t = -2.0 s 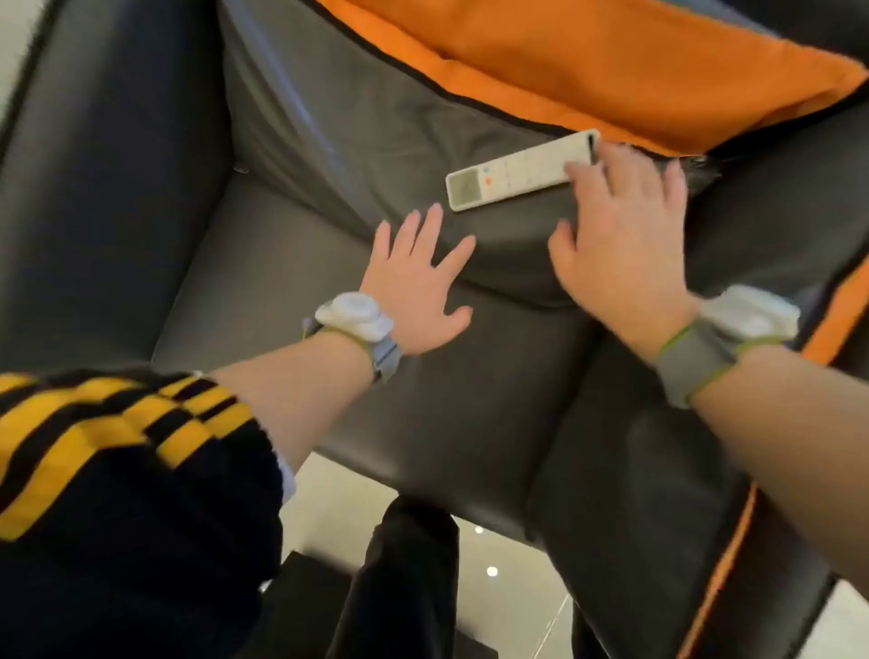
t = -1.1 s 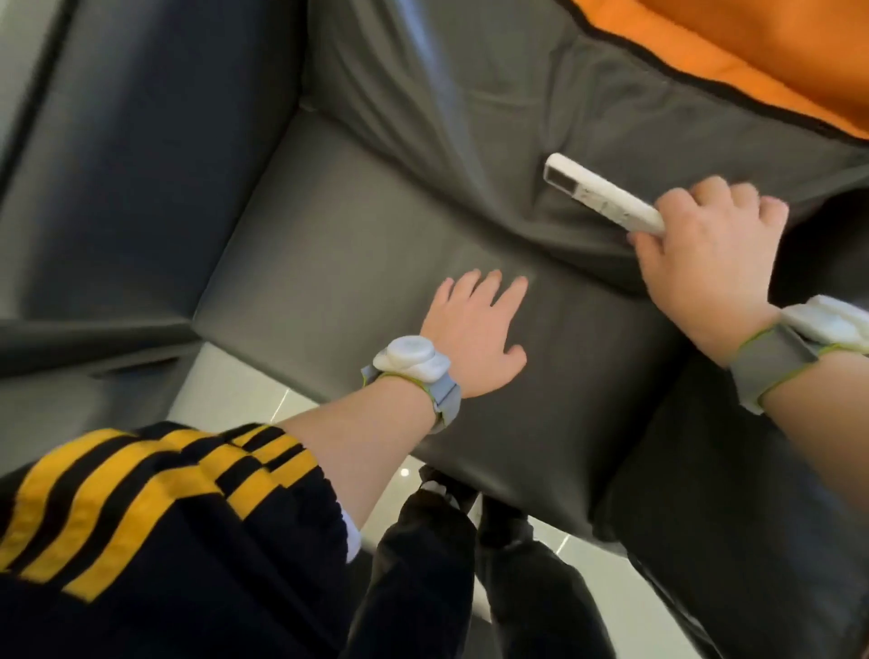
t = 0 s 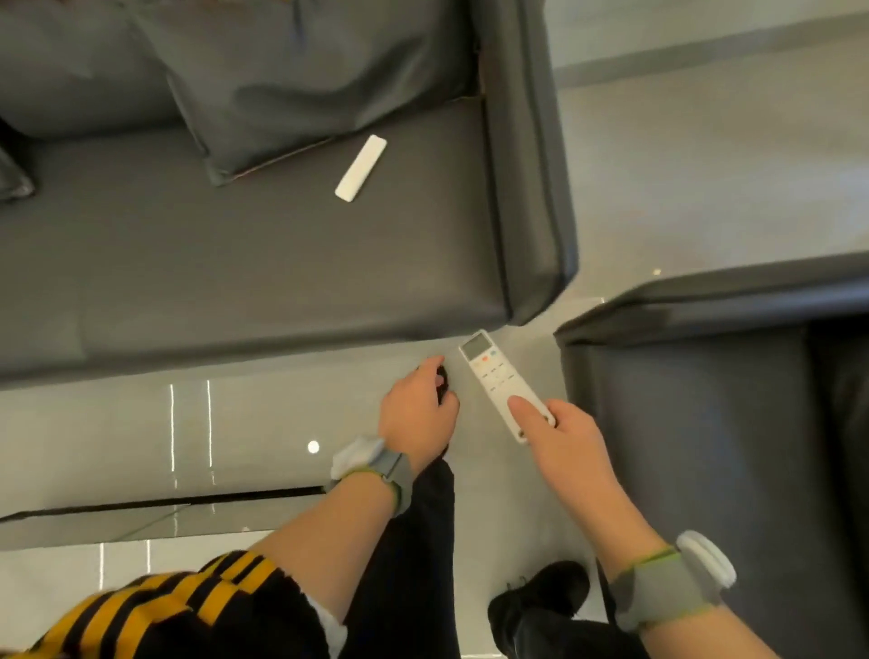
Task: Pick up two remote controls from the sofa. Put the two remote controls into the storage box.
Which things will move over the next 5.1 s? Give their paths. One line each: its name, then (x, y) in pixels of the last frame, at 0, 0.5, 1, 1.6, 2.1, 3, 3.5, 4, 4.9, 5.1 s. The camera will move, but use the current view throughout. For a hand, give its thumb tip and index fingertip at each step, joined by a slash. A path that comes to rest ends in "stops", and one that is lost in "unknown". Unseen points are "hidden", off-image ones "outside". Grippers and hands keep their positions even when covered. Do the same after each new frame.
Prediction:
white remote with display screen: (506, 386) (404, 235) (385, 246) (411, 292) outside hidden hidden hidden outside outside
slim white remote with red button: (361, 167) (361, 167) (371, 163) (398, 274) outside outside hidden outside outside outside
left hand: (447, 388)/(441, 352) (351, 204)/(340, 189) (353, 203)/(363, 172) (384, 301)/(386, 300) outside unknown
right hand: (515, 400)/(526, 436) (414, 264)/(411, 279) (392, 277)/(387, 289) (421, 328)/(416, 342) outside unknown

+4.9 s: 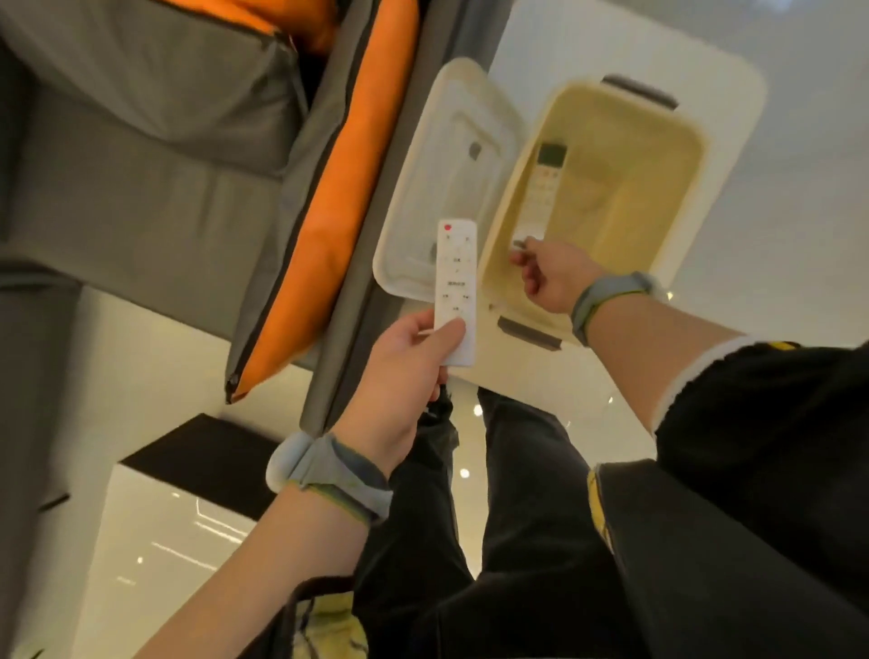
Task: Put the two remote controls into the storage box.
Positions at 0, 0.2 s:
slim white remote with red button: (456, 291) (481, 288)
left hand: (451, 328)/(452, 318) (476, 316)/(475, 307)

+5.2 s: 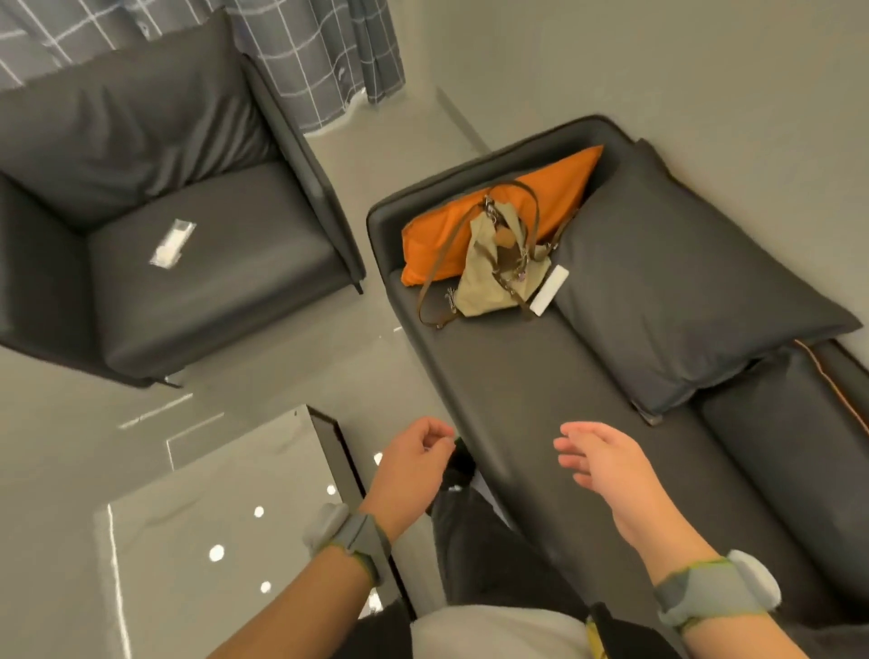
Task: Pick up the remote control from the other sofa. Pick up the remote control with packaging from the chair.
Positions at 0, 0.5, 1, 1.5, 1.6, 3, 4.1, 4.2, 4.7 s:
plain white rounded remote: (549, 289) (549, 289) (549, 289) (540, 299) (537, 301) (333, 189) (147, 109) (149, 110) (142, 150)
left hand: (447, 444)/(456, 439) (464, 325)/(471, 324) (463, 355)/(492, 333) (455, 360)/(490, 339) (454, 360)/(490, 339) (294, 217)/(295, 199) (128, 171)/(124, 173) (124, 169)/(121, 170) (119, 208)/(124, 215)
right hand: (573, 437)/(557, 434) (538, 299)/(527, 299) (509, 355)/(505, 347) (536, 291)/(541, 297) (534, 297)/(539, 302) (334, 195)/(334, 202) (167, 107)/(161, 111) (167, 109)/(161, 112) (144, 155)/(143, 159)

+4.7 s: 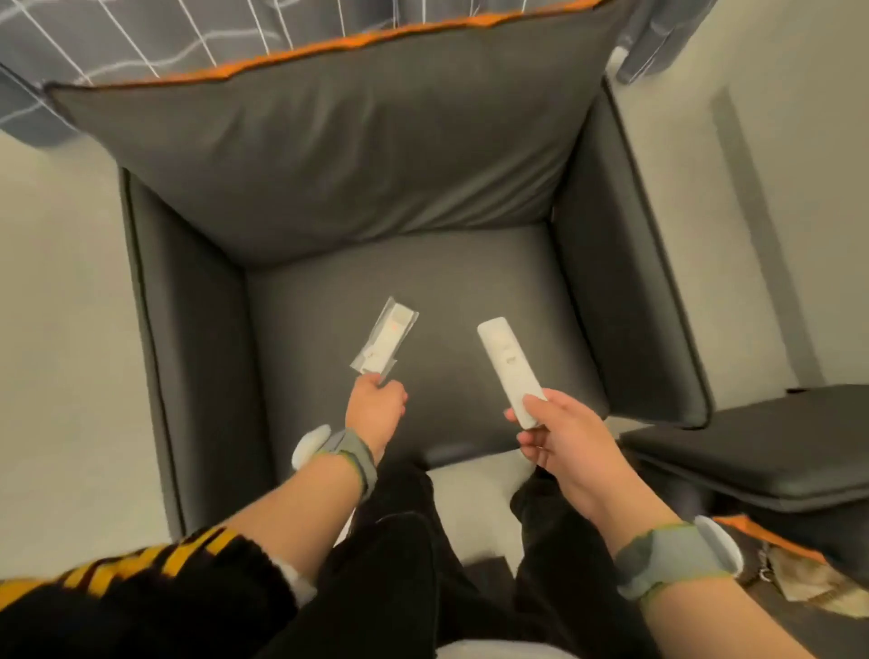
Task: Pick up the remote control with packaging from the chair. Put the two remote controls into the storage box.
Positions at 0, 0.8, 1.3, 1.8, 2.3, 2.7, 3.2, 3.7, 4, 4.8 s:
plain white rounded remote: (512, 372) (443, 368) (499, 404) (791, 496) outside outside outside outside outside outside
white remote in clear plastic packaging: (386, 340) (392, 338) (414, 362) (634, 412) outside outside outside outside outside hidden
left hand: (396, 390)/(385, 378) (385, 358)/(367, 361) (415, 377)/(407, 379) (626, 434)/(618, 431) outside outside outside outside outside unknown
right hand: (527, 401)/(514, 397) (454, 390)/(450, 386) (502, 427)/(499, 423) (767, 519)/(753, 504) outside outside outside outside outside outside

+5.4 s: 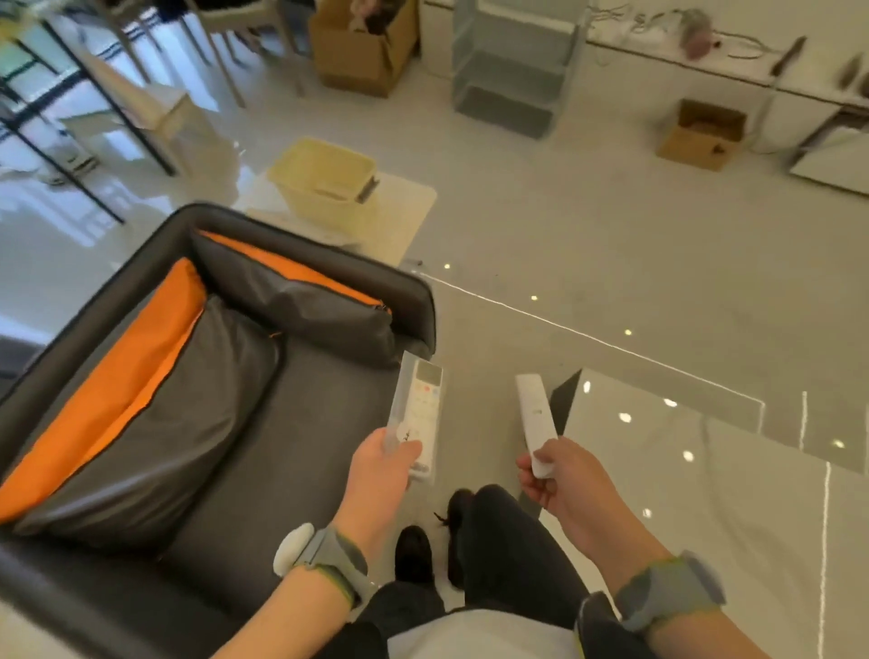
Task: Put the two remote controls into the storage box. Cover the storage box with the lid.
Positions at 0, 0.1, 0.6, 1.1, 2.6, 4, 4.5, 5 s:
plain white rounded remote: (538, 424) (547, 418) (577, 236) (454, 136) (300, 180) (328, 197) stops
white remote in clear plastic packaging: (417, 414) (422, 396) (475, 237) (405, 183) (321, 173) (301, 200) stops
left hand: (414, 445)/(415, 435) (420, 420)/(425, 413) (478, 245)/(471, 243) (406, 182)/(401, 187) (336, 169)/(330, 174) (315, 204)/(312, 210) (303, 185)/(309, 180) (314, 237)/(318, 245)
right hand: (534, 453)/(531, 451) (541, 448)/(532, 447) (580, 242)/(571, 252) (459, 127)/(458, 148) (313, 174)/(314, 179) (337, 159)/(336, 159) (329, 158)/(328, 163) (320, 210)/(308, 217)

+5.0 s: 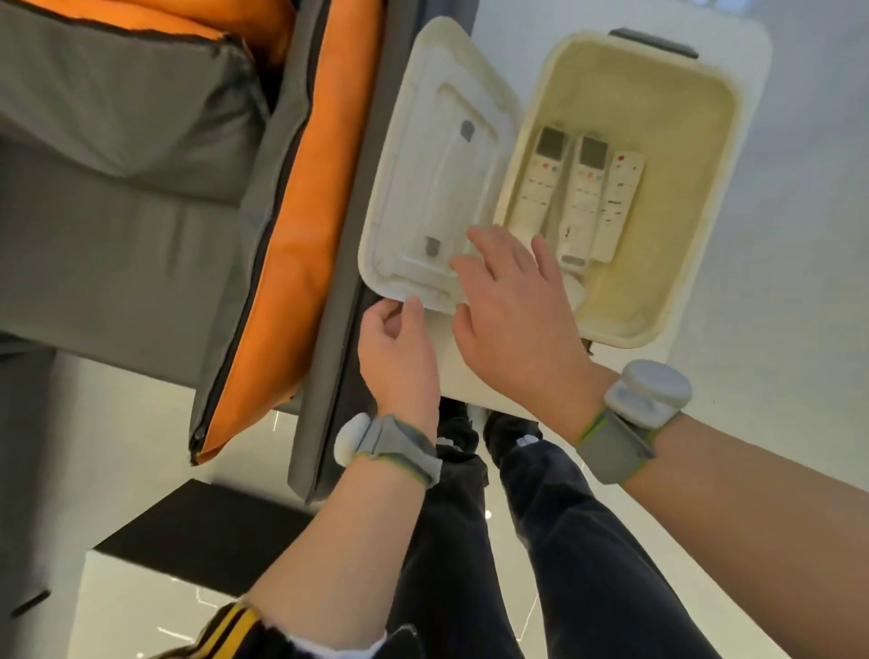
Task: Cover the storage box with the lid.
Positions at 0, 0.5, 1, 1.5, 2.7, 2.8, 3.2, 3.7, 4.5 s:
white box lid with gray handle: (437, 170) (455, 143) (568, 184) (606, 210) (583, 207) (582, 210) (577, 234) (571, 234) (589, 213)
left hand: (410, 296)/(406, 300) (434, 232)/(433, 217) (650, 302)/(657, 243) (526, 240)/(490, 200) (539, 170)/(518, 125) (581, 108)/(547, 48) (586, 86)/(539, 62) (663, 65)/(623, 55) (543, 305)/(507, 310)
right hand: (473, 308)/(467, 270) (466, 191)/(467, 162) (675, 118)/(605, 146) (720, 247)/(731, 203) (677, 250)/(698, 230) (679, 244)/(710, 219) (631, 136)/(724, 69) (630, 134)/(717, 78) (632, 160)/(727, 108)

